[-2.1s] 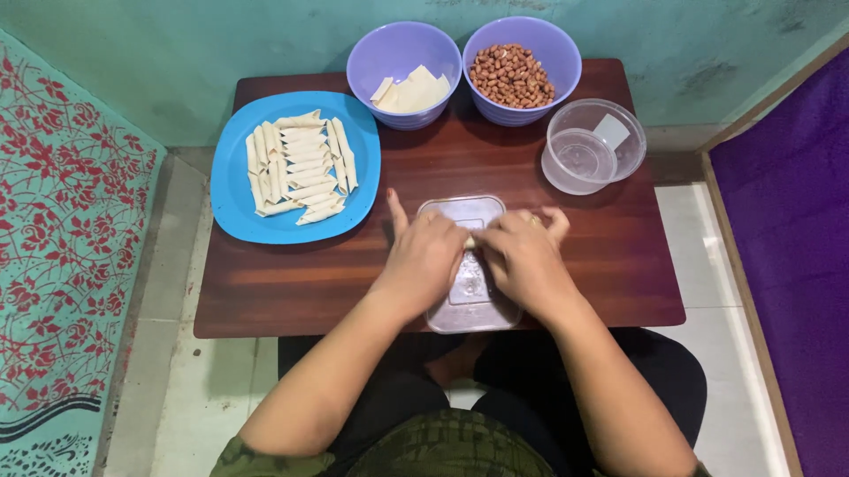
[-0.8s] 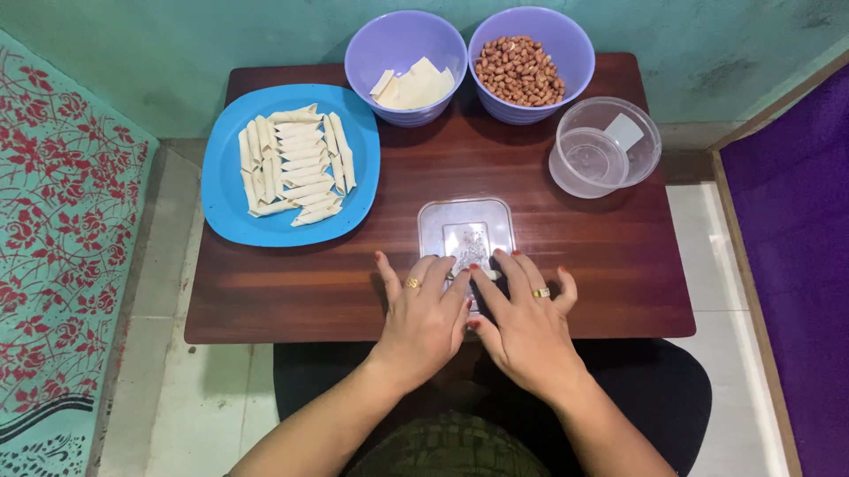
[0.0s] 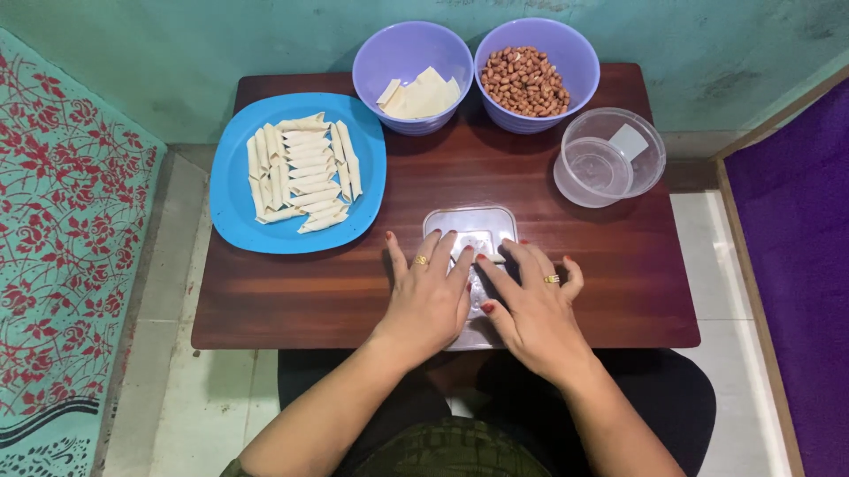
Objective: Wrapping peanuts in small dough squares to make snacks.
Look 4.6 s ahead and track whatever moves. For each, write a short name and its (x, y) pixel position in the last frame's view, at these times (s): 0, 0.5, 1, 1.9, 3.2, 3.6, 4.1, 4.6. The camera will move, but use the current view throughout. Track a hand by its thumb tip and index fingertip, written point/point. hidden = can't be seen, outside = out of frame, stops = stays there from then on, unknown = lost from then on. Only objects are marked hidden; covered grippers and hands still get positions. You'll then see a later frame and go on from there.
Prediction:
rolled dough stick: (478, 258) (480, 258) (484, 304) (477, 278) (480, 245) (486, 247) (487, 253) (489, 243)
left hand: (464, 285)/(470, 252) (468, 262)/(472, 253) (471, 314)/(474, 306) (465, 295)/(465, 279) (469, 256)/(472, 237) (473, 255)/(474, 247) (484, 265)/(493, 253) (472, 239)/(468, 259)
right hand: (482, 303)/(481, 261) (516, 297)/(499, 247) (488, 357)/(479, 312) (471, 326)/(475, 281) (492, 260)/(485, 244) (489, 269)/(488, 237) (489, 262)/(488, 249) (482, 253)/(482, 237)

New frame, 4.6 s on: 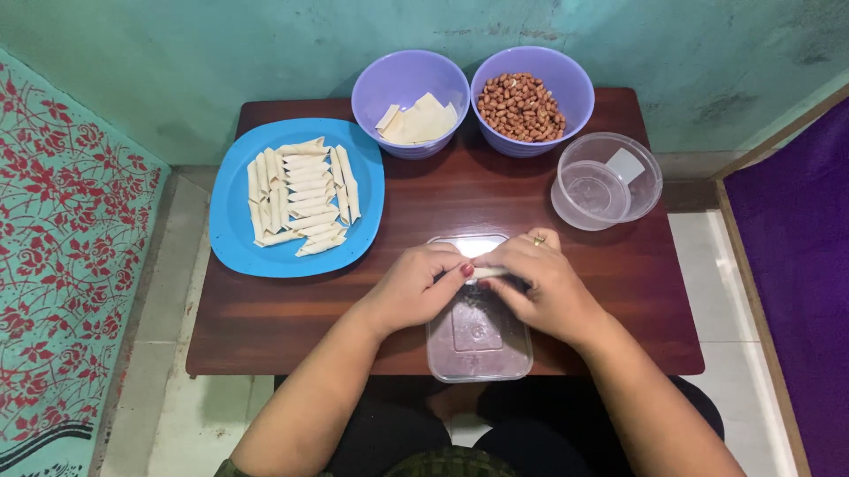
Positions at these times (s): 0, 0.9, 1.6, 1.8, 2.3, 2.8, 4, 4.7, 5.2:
rolled dough stick: (486, 272) (484, 269) (485, 270) (485, 271) (433, 256) (274, 251) stops
left hand: (469, 268)/(465, 288) (482, 276)/(483, 261) (484, 276)/(484, 263) (486, 276)/(486, 264) (423, 267)/(432, 254) (269, 257)/(274, 250) (423, 228)/(420, 230) (485, 233)/(480, 235) (474, 248)/(459, 251)
right hand: (479, 282)/(478, 266) (483, 278)/(483, 265) (487, 276)/(488, 269) (486, 276)/(487, 269) (493, 282)/(489, 263) (494, 275)/(492, 262) (488, 276)/(487, 271) (512, 153)/(506, 143) (417, 148)/(411, 114)

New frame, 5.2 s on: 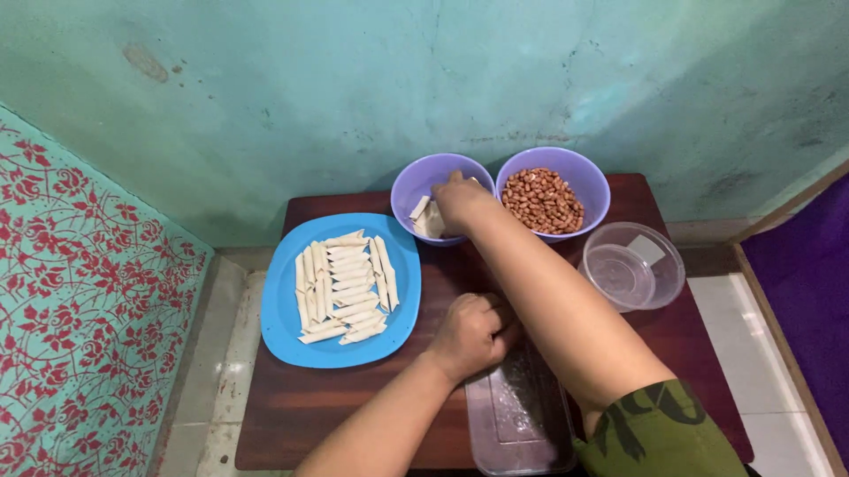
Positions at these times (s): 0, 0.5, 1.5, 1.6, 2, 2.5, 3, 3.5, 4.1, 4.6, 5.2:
flat dough square: hidden hidden hidden hidden hidden hidden hidden hidden (456, 205) (517, 322) (520, 317)
left hand: (512, 329)/(496, 332) (507, 334)/(497, 333) (520, 319)/(506, 325) (521, 318)/(506, 323) (511, 323)/(498, 327) (509, 325)/(498, 329) (521, 318)/(511, 321) (512, 320)/(499, 325) (512, 297)/(513, 296) (517, 330)/(515, 324) (511, 322)/(517, 314)
right hand: (447, 228)/(439, 198) (446, 238)/(439, 216) (445, 195)/(429, 180) (450, 192)/(435, 183) (431, 236)/(414, 203) (431, 219)/(425, 207) (456, 191)/(437, 181) (455, 201)/(450, 197) (462, 192)/(459, 182) (531, 324)/(533, 311) (523, 321)/(525, 316)

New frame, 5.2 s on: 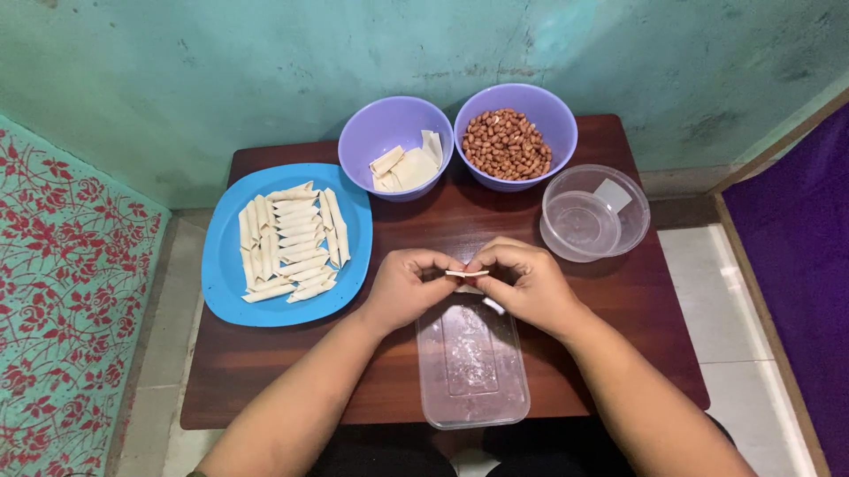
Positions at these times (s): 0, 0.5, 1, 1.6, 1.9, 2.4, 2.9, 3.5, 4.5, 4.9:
flat dough square: (467, 276) (463, 278) (464, 271) (462, 277) (462, 269) (470, 338) (472, 373) (467, 379) (466, 379) (460, 381)
left hand: (458, 281)/(465, 273) (467, 293)/(468, 263) (461, 284)/(463, 260) (457, 270)/(461, 260) (463, 268)/(464, 252) (473, 333)/(480, 338) (467, 396)/(467, 391) (449, 383)/(452, 365) (448, 388)/(451, 370) (456, 400)/(450, 383)
right hand: (471, 280)/(472, 274) (466, 276)/(467, 273) (472, 275)/(464, 235) (475, 281)/(471, 231) (473, 283)/(470, 232) (497, 243)/(488, 226) (489, 261)/(484, 255) (509, 367)/(472, 360) (507, 352)/(502, 328) (517, 148)/(504, 146)

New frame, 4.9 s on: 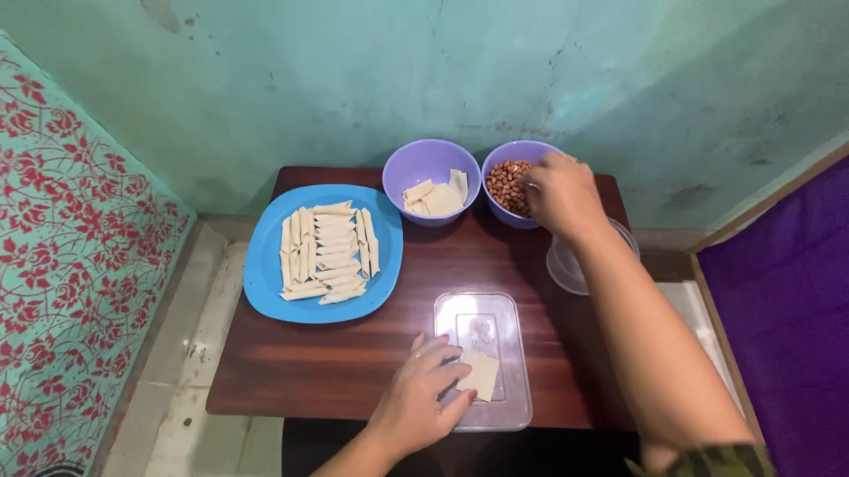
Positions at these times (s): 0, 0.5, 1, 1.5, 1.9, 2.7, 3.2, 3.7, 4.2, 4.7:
left hand: (473, 391)/(469, 376) (477, 422)/(468, 369) (464, 424)/(460, 375) (467, 409)/(465, 370) (467, 412)/(470, 369) (466, 398)/(469, 386) (469, 394)/(466, 392) stops
right hand: (534, 187)/(523, 184) (529, 183)/(522, 189) (539, 191)/(525, 188) (520, 250)/(505, 249) (476, 390)/(472, 384) (479, 410)/(475, 395) (479, 407)/(476, 395) (474, 402)/(473, 391) (482, 395)/(474, 392) (482, 389)/(472, 389)

